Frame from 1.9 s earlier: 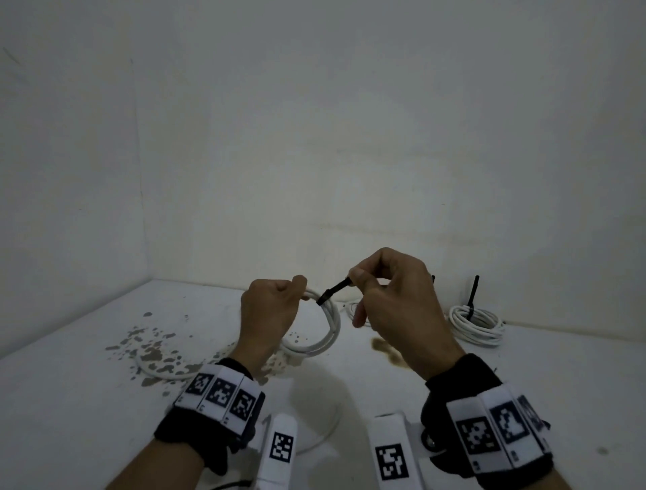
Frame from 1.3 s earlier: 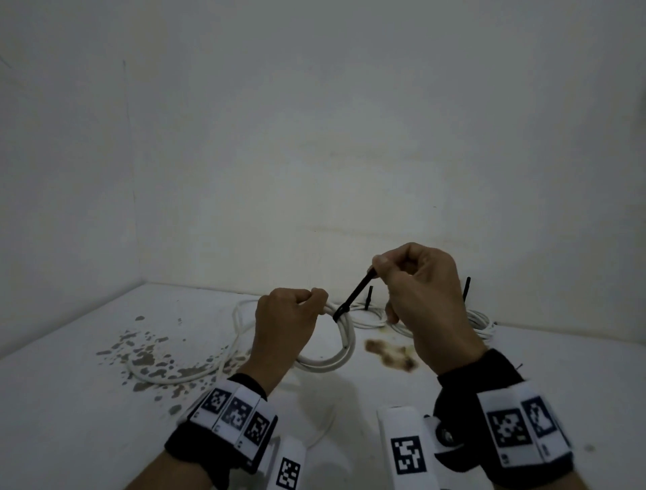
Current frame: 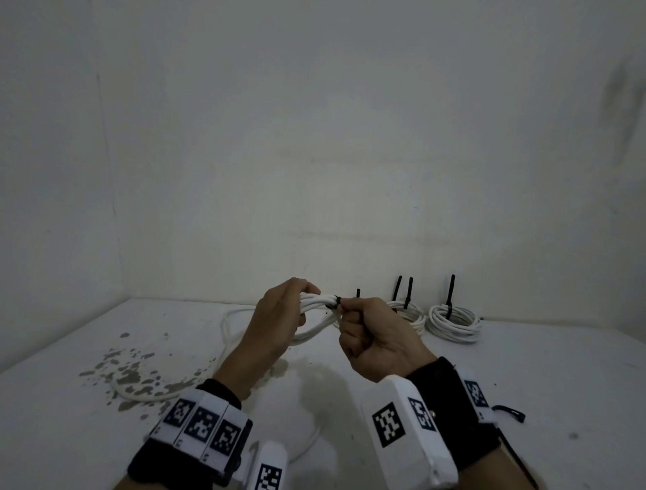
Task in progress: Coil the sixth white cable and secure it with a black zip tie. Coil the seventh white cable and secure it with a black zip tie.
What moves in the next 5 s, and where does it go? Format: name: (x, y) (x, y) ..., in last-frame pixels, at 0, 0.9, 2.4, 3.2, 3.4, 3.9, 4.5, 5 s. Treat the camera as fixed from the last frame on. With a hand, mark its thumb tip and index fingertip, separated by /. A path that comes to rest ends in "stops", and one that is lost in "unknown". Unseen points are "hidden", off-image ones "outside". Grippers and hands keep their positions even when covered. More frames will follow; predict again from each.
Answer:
white cable (sixth): (315, 315) (318, 326) (334, 313) stops
black zip tie: (338, 301) (322, 288) (345, 287) stops
white cable (seventh): (167, 396) (167, 396) (167, 396) (122, 404) (118, 407) (123, 237) (165, 342) (83, 308)
left hand: (300, 286)/(318, 301) (299, 299)/(301, 309) (304, 304)/(302, 310) (139, 410)/(148, 386) (142, 410)/(139, 400) (139, 360)/(126, 384) (168, 240)/(163, 261) (171, 229)/(145, 264)
right hand: (341, 307)/(336, 307) (346, 341)/(343, 332) (341, 330)/(345, 333) (179, 409)/(210, 379) (204, 380)/(214, 369) (258, 211)/(265, 228) (281, 318)/(295, 304) (232, 289)/(236, 286)

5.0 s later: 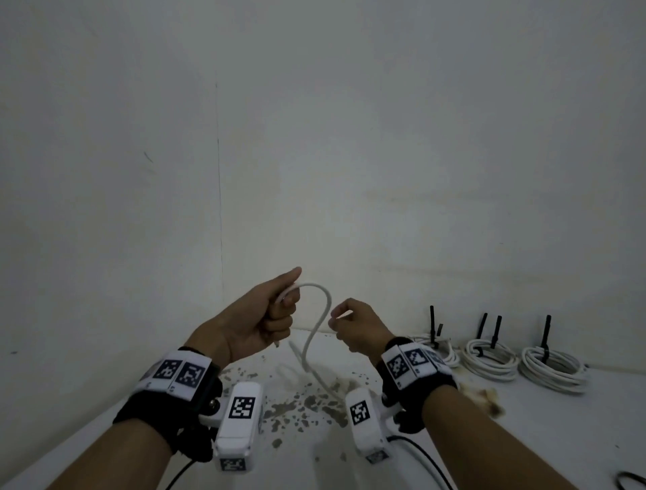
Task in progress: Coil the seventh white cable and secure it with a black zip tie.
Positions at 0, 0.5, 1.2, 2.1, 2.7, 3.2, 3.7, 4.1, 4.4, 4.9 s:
white cable (seventh): (307, 351) (298, 361) (307, 383) (350, 324) (368, 323) (388, 350) (389, 327) (389, 325) (387, 330) (417, 337)
left hand: (297, 272)/(283, 302) (278, 267)/(272, 289) (199, 306)/(204, 297) (336, 303)/(337, 325) (342, 281)/(335, 319) (382, 285)/(389, 336) (388, 289)/(368, 324) (368, 292)/(362, 321) (366, 287)/(357, 317) (408, 303)/(386, 328)
right hand: (330, 321)/(333, 319) (309, 371)/(309, 381) (350, 361)/(363, 366) (395, 283)/(396, 314) (430, 342)/(412, 325) (399, 318)/(391, 318) (421, 301)/(414, 315) (426, 311)/(410, 306) (396, 325)/(400, 313) (446, 319)/(450, 305)

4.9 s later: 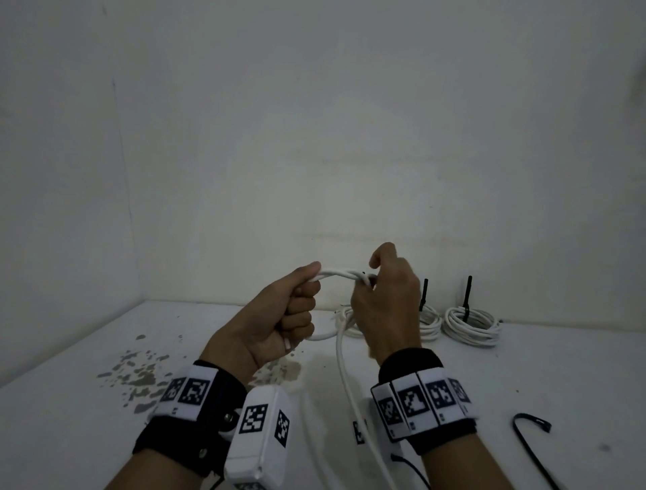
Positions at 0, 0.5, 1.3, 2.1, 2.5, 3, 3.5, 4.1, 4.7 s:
white cable (seventh): (338, 303) (323, 304) (269, 295) (233, 301) (242, 291) (262, 291) (298, 298) (316, 313) (315, 323)
left hand: (318, 264)/(293, 293) (298, 266)/(273, 292) (235, 267)/(215, 295) (198, 280)/(187, 307) (191, 282)/(195, 295) (219, 274)/(214, 277) (276, 263)/(294, 282) (311, 260)/(324, 300) (314, 269)/(297, 302)
right hand: (363, 281)/(366, 266) (349, 282)/(374, 287) (348, 260)/(363, 277) (333, 267)/(336, 281) (329, 281)/(307, 292) (330, 280)/(339, 311) (304, 286)/(297, 311) (319, 280)/(310, 287) (354, 283)/(372, 279)

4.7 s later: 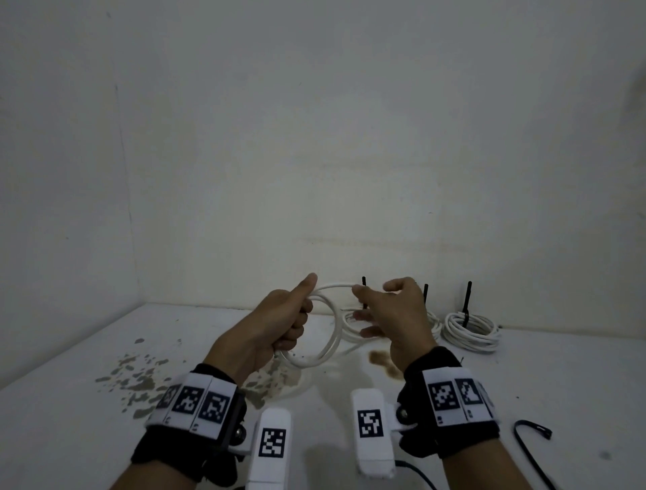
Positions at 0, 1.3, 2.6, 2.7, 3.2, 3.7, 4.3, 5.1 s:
white cable (seventh): (317, 328) (307, 310) (281, 318) (284, 319) (290, 313) (296, 308) (290, 300) (298, 304)
left hand: (317, 274)/(300, 307) (286, 268)/(286, 316) (265, 265)/(245, 296) (262, 269)/(244, 299) (272, 285)/(247, 296) (291, 284)/(256, 296) (279, 261)/(293, 279) (288, 274)/(292, 289)
right hand: (357, 289)/(374, 284) (355, 275)/(356, 283) (344, 292)/(361, 303) (348, 292)/(362, 302) (351, 310)/(327, 302) (317, 348)/(319, 325) (297, 333)/(320, 339) (294, 334)/(334, 349)

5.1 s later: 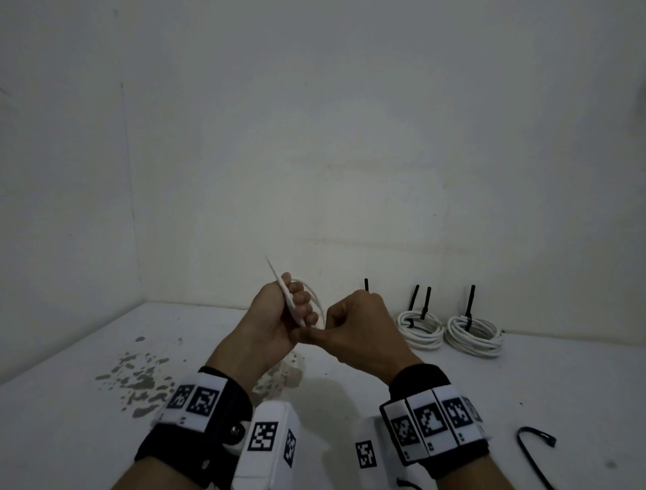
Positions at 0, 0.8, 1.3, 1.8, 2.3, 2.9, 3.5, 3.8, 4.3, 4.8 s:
white cable (seventh): (301, 305) (310, 327) (319, 338) (322, 340) (322, 345) (327, 323) (323, 343) (329, 341) (333, 332) (324, 336)
left hand: (290, 274)/(294, 289) (315, 277)/(306, 313) (323, 277)/(298, 316) (324, 276)/(296, 317) (320, 313)/(307, 315) (320, 290)/(324, 298) (316, 283)/(329, 315) (325, 277)/(338, 311) (321, 279)/(332, 308) (319, 284)/(321, 317)
right hand: (296, 335)/(336, 350) (331, 307)/(326, 304) (329, 303)/(326, 303) (334, 306)/(321, 309) (328, 313)/(320, 319) (340, 287)/(324, 293) (336, 294)/(328, 297) (332, 296)/(326, 308) (347, 281)/(333, 303) (339, 291)/(329, 308)

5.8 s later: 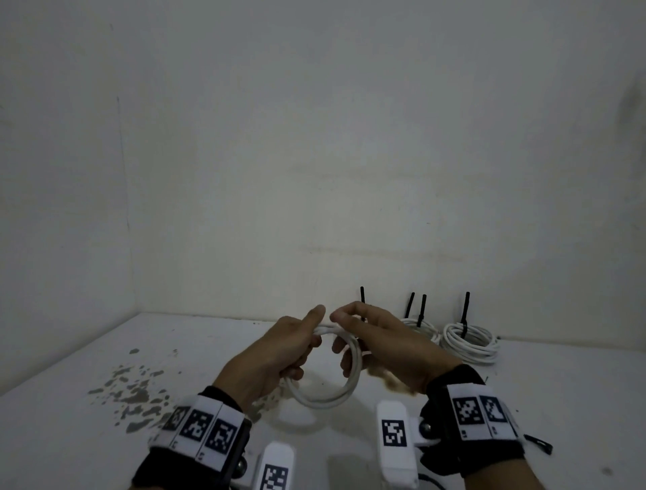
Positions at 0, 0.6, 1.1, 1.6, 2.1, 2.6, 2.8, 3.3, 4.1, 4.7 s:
white cable (seventh): (324, 366) (359, 380) (466, 391) (484, 401) (494, 412) (507, 426) (508, 425) (474, 423) (393, 402) (381, 386)
black zip tie: (533, 441) (578, 482) outside (632, 458) (620, 386) (580, 394) (587, 400) (593, 396) (439, 374) (418, 353)
left hand: (325, 303)/(315, 342) (350, 327)/(350, 358) (452, 338)/(469, 372) (465, 346)/(478, 368) (479, 356)/(481, 372) (491, 364)/(490, 390) (493, 358)/(496, 383) (475, 370)/(487, 382) (415, 350)/(421, 357) (399, 331)/(403, 339)
right hand: (336, 310)/(330, 326) (412, 332)/(421, 358) (520, 449)/(558, 471) (538, 414)/(542, 423) (502, 381)/(508, 377) (500, 387)/(499, 380) (499, 386)/(499, 380) (490, 381)/(498, 384) (430, 347)/(418, 333) (393, 360)/(399, 312)

